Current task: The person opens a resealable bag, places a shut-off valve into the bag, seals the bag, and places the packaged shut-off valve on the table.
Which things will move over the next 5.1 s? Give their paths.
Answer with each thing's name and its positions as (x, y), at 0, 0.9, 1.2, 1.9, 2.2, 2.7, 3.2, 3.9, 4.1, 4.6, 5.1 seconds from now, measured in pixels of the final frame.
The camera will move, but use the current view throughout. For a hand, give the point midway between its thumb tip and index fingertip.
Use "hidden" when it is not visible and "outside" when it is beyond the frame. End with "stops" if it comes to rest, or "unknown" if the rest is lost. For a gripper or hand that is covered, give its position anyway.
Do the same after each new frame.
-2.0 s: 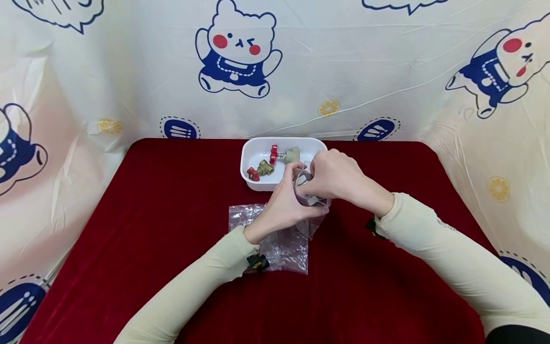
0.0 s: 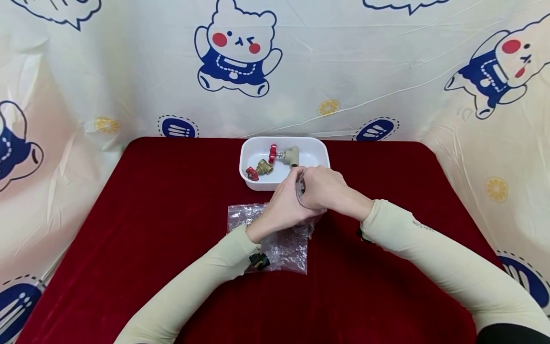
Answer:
silver valve with red handwheel: hidden (302, 198) (302, 204) (303, 205) (303, 206) (306, 208) (310, 213) (315, 214) (315, 213) (311, 214) (309, 215)
left hand: (309, 189) (307, 188) (296, 175) (294, 176) (294, 174) (290, 174) (288, 182) (287, 190) stops
right hand: (298, 191) (301, 186) (312, 208) (314, 216) (318, 213) (324, 207) (334, 202) (340, 195) (338, 193) (297, 193) (296, 195)

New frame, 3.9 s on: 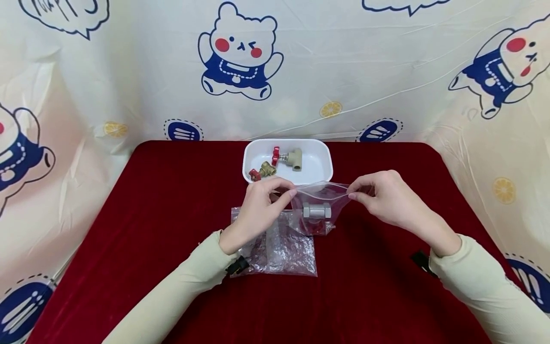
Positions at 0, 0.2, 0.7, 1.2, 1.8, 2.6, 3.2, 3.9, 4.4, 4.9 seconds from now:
clear resealable bag: (319, 208) (318, 208) (310, 211) (309, 213) (309, 213) (309, 213) (311, 213) (311, 213) (314, 212) (317, 211)
right hand: (341, 196) (339, 194) (298, 194) (298, 196) (297, 195) (297, 194) (303, 197) (303, 195) (308, 196) (343, 198)

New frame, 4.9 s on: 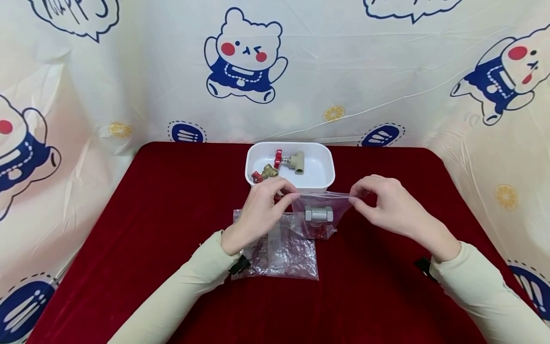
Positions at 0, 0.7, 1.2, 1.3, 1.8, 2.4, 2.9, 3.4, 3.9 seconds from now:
left hand: (290, 195) (291, 195) (293, 195) (294, 195) (294, 196) (300, 198) (302, 198) (303, 201) (308, 200)
right hand: (345, 201) (346, 200) (345, 201) (344, 200) (341, 202) (336, 202) (333, 202) (331, 202) (325, 202)

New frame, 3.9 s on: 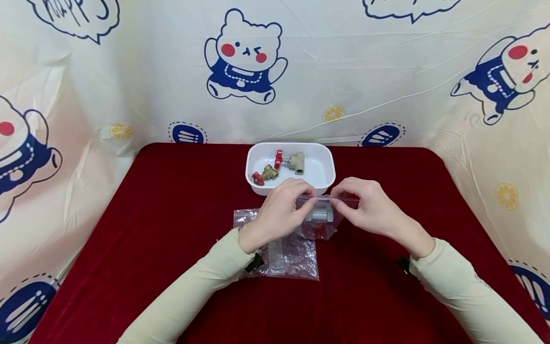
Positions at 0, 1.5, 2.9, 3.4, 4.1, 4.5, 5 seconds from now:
left hand: (308, 200) (301, 196) (295, 196) (290, 195) stops
right hand: (325, 202) (318, 200) (325, 206) (332, 203) (313, 202) stops

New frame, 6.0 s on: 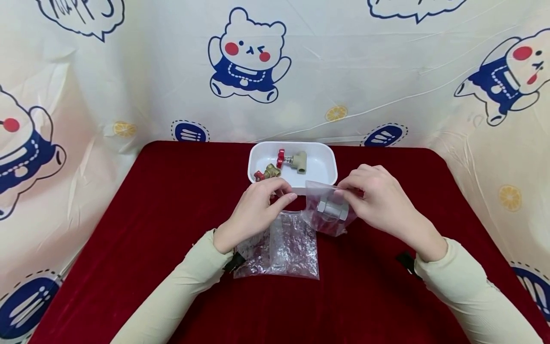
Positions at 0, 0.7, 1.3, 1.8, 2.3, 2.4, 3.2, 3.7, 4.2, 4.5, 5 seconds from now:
silver valve with red handwheel: (331, 213) (345, 207) (359, 200) (369, 196) (378, 189) (382, 188) (399, 180) stops
clear resealable bag: (329, 208) (345, 203) (359, 194) (371, 188) (380, 182) (384, 181) (403, 173) (406, 172) stops
right hand: (331, 194) (349, 187) (363, 178) (375, 172) (388, 164) (391, 163) (410, 154) (413, 154) (412, 155) (412, 152) (381, 157)

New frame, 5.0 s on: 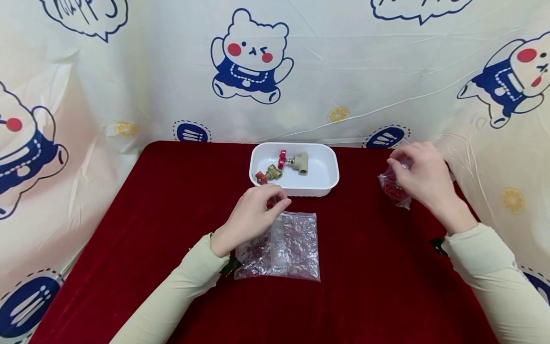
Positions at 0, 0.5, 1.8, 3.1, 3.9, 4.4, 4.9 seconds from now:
clear resealable bag: (295, 247) (295, 247) (295, 247) (297, 247) (297, 246) (301, 239) (302, 231)
left hand: (280, 204) (277, 208) (263, 241) (261, 253) (273, 242) (280, 230) (289, 212)
right hand: (384, 159) (340, 185) (288, 209) (291, 215) (289, 214) (293, 210) (297, 208)

